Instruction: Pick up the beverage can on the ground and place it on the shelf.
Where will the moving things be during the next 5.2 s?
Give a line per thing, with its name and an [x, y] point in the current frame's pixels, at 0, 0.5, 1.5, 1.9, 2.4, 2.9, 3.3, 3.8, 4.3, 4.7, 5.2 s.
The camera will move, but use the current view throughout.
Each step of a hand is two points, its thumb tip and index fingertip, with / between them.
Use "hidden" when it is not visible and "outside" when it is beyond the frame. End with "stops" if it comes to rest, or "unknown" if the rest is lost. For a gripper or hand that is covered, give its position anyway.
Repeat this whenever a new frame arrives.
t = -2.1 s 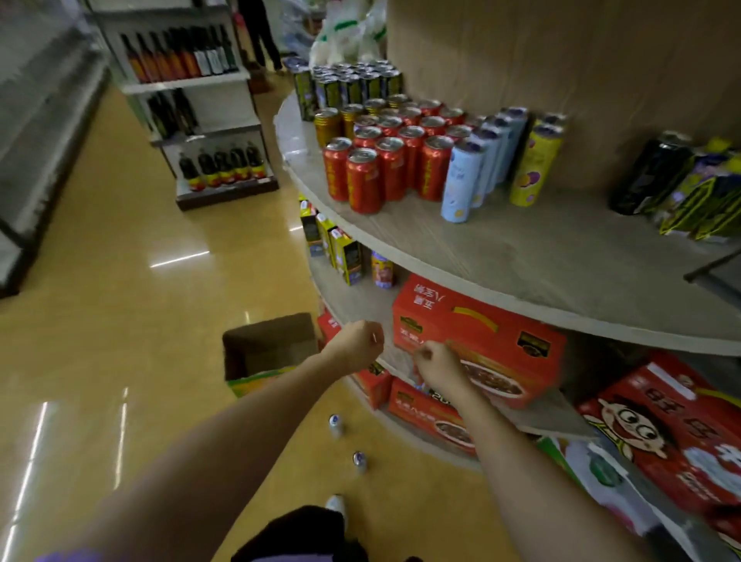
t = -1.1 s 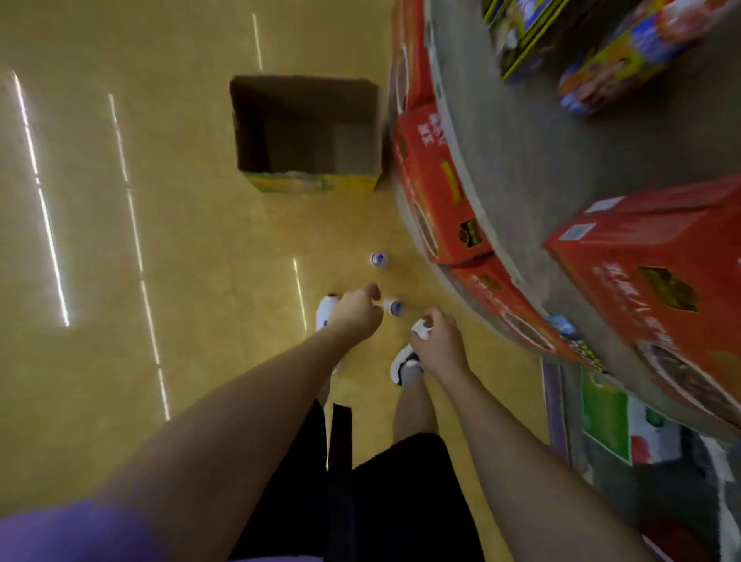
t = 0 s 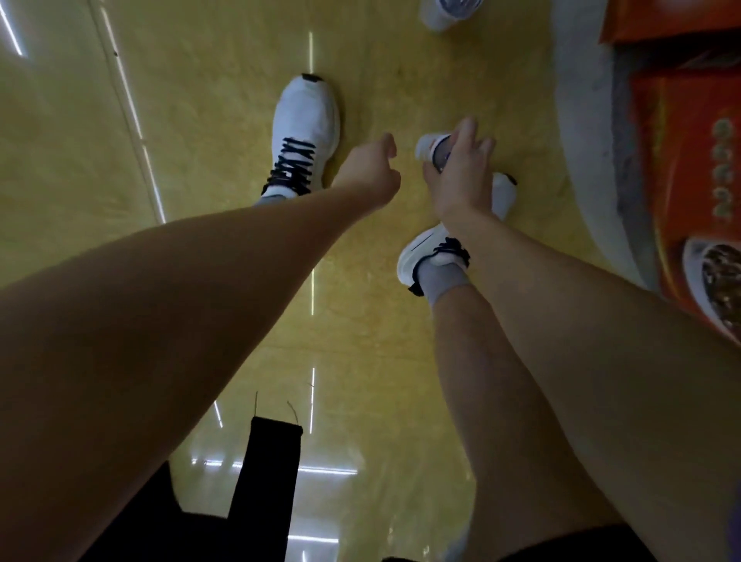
slim white beverage can: [434, 149] outside hidden hidden hidden hidden hidden hidden hidden hidden hidden
left hand: [384, 171]/[390, 156] outside unknown
right hand: [429, 165]/[457, 131] outside unknown

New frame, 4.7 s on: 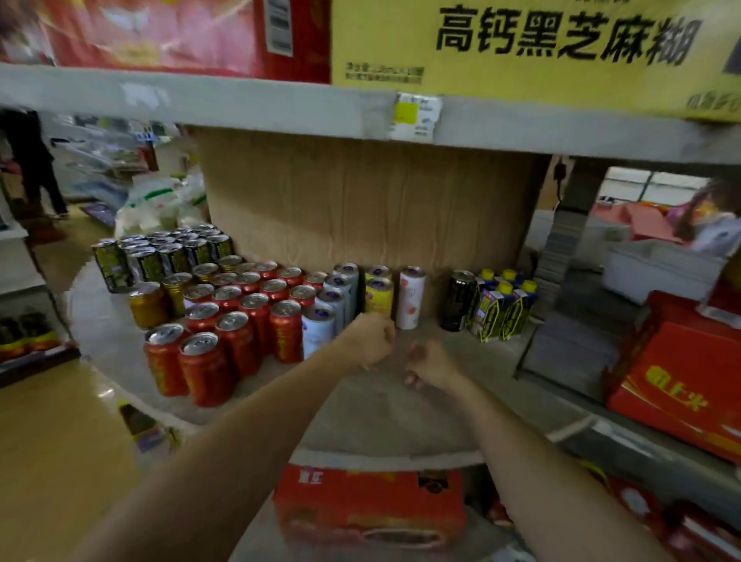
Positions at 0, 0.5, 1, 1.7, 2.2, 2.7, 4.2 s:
slim white beverage can: outside outside outside outside outside outside [248, 430]
left hand: [388, 342]/[391, 348] [198, 469]/[187, 487] outside outside outside outside [255, 458]/[251, 389]
right hand: [412, 368]/[408, 367] [222, 504]/[220, 508] outside outside outside outside [266, 504]/[279, 488]

